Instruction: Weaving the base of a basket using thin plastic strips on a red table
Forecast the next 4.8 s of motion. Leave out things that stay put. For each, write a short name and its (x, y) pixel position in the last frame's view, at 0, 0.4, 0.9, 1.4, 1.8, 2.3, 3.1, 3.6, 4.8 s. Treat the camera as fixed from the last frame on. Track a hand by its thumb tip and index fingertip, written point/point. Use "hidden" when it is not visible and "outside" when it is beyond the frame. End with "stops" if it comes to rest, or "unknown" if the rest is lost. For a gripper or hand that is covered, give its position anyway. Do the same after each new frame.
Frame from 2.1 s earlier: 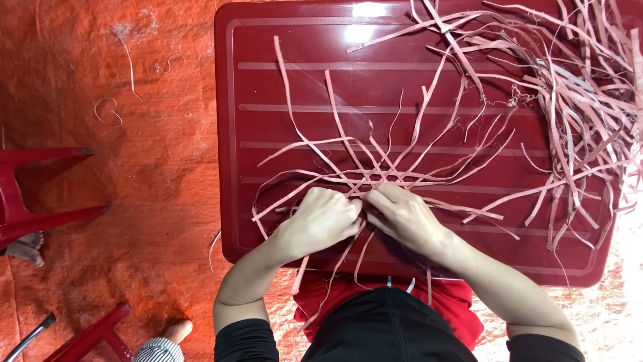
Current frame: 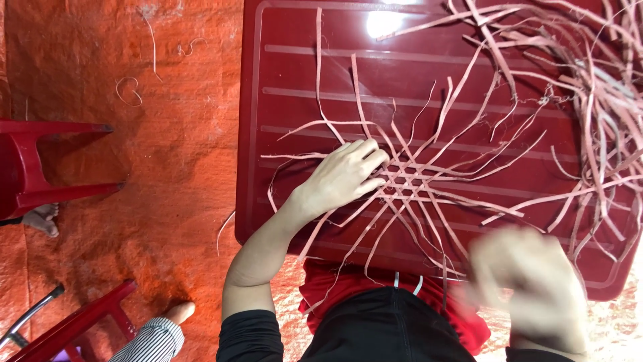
woven pink strip basket base: (401, 181) (395, 178) (398, 177) (398, 176) (397, 175) (395, 172) (401, 165) (404, 167) (411, 165)
left hand: (381, 181)/(382, 163) (379, 194)/(378, 158) (378, 200)/(385, 160) (380, 196)/(386, 159) (340, 145)/(352, 125) (320, 158)/(324, 150) (383, 209)/(381, 158) (382, 209)/(388, 137) (385, 169)/(393, 153)
right hand: (473, 308)/(492, 272) (415, 195)/(420, 162) (412, 199)/(417, 163) (413, 199)/(417, 161) (418, 185)/(420, 156) (418, 183)/(420, 155) (430, 182)/(426, 149) (471, 165)/(478, 166) (440, 191)/(446, 181)

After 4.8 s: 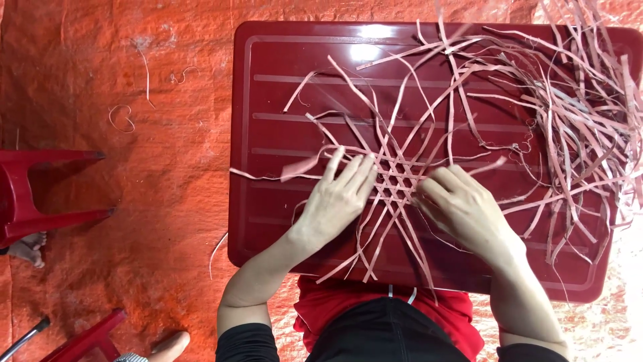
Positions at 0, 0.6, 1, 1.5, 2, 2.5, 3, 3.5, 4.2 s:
left hand: (368, 185)/(375, 170) (375, 208)/(391, 169) (376, 207)/(393, 168) (377, 203)/(384, 159) (377, 203)/(383, 163) (377, 204)/(386, 164) stops
right hand: (421, 203)/(426, 193) (407, 211)/(401, 170) (400, 211)/(397, 170) (405, 207)/(398, 172) (404, 205)/(398, 173) (404, 202)/(397, 175) stops

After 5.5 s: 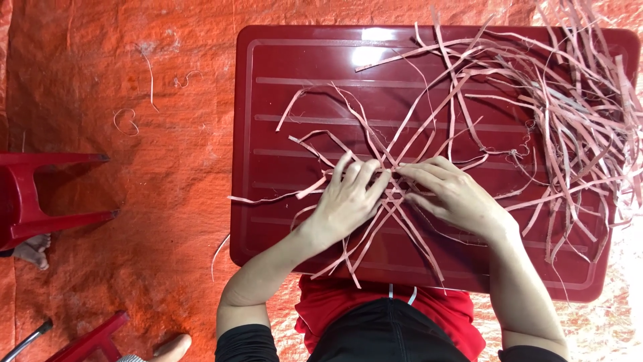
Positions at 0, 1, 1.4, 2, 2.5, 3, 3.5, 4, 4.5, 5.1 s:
left hand: (376, 198)/(385, 173) (374, 217)/(391, 164) (368, 210)/(389, 165) (358, 226)/(370, 167) (365, 211)/(371, 164) (370, 214)/(382, 176) (369, 213)/(381, 177) (371, 213)/(381, 177) (377, 215)/(385, 174) (376, 213)/(383, 172)
right hand: (408, 198)/(396, 173) (426, 182)/(419, 179) (446, 172)/(461, 157) (413, 203)/(405, 161) (409, 207)/(406, 164) (413, 217)/(402, 172) (414, 216)/(402, 175) (411, 215)/(400, 177) (409, 215)/(396, 171) (407, 215)/(395, 166)

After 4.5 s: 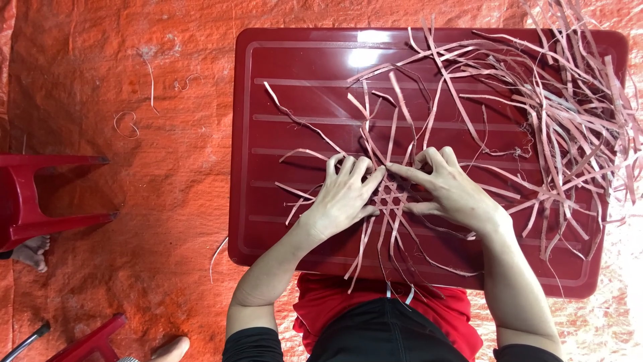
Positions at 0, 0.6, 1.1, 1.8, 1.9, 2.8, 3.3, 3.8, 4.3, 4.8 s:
left hand: (373, 212)/(381, 171) (372, 211)/(378, 170) (357, 207)/(373, 171) (357, 206)/(373, 169) (357, 206)/(373, 170) (376, 206)/(375, 172) (378, 202)/(375, 172) (379, 199)/(375, 173) (379, 202)/(374, 172) (363, 215)/(370, 175)

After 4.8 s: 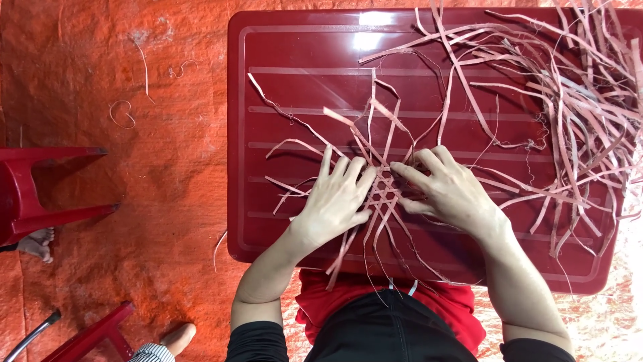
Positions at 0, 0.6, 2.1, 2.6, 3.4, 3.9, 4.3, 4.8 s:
left hand: (365, 212)/(372, 171) (368, 201)/(377, 166) (369, 200)/(376, 167) (369, 198)/(377, 168) (371, 195)/(389, 172) (382, 217)/(381, 171) (369, 216)/(381, 166) (341, 186)/(380, 147)
right hand: (401, 199)/(397, 167) (400, 197)/(397, 167) (401, 199)/(394, 168) (402, 200)/(397, 171) (416, 183)/(424, 158) (409, 168)/(400, 154) (429, 163)/(411, 150) (434, 176)/(410, 169)

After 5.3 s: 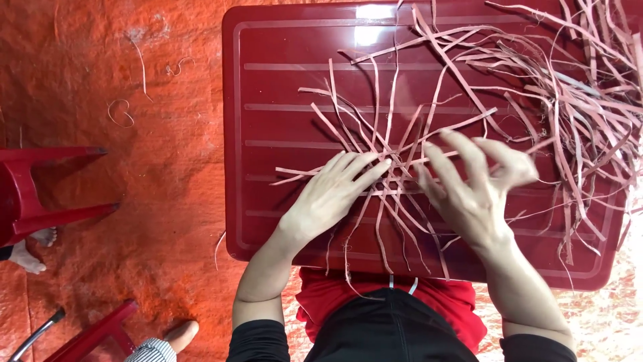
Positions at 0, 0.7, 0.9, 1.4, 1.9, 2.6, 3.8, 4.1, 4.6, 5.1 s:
woven pink strip basket base: (386, 174) (383, 177) (383, 177) (382, 178) (380, 179) (380, 179) (376, 175) (376, 181) (379, 179) (378, 185)
left hand: (344, 183)/(384, 165) (376, 200)/(378, 154) (375, 200)/(379, 155) (370, 199)/(378, 159) (371, 199)/(378, 161) (369, 196)/(376, 161) (350, 165)/(369, 141) (354, 167)/(378, 144) (361, 171)/(366, 152) (366, 177)/(364, 157)
right hand: (414, 160)/(427, 149) (402, 197)/(386, 158) (403, 198)/(386, 156) (402, 197)/(386, 158) (398, 197)/(385, 163) (398, 195)/(386, 167) (388, 203)/(404, 167) (385, 213)/(397, 167) (417, 175)/(420, 158) (415, 148)/(417, 137)

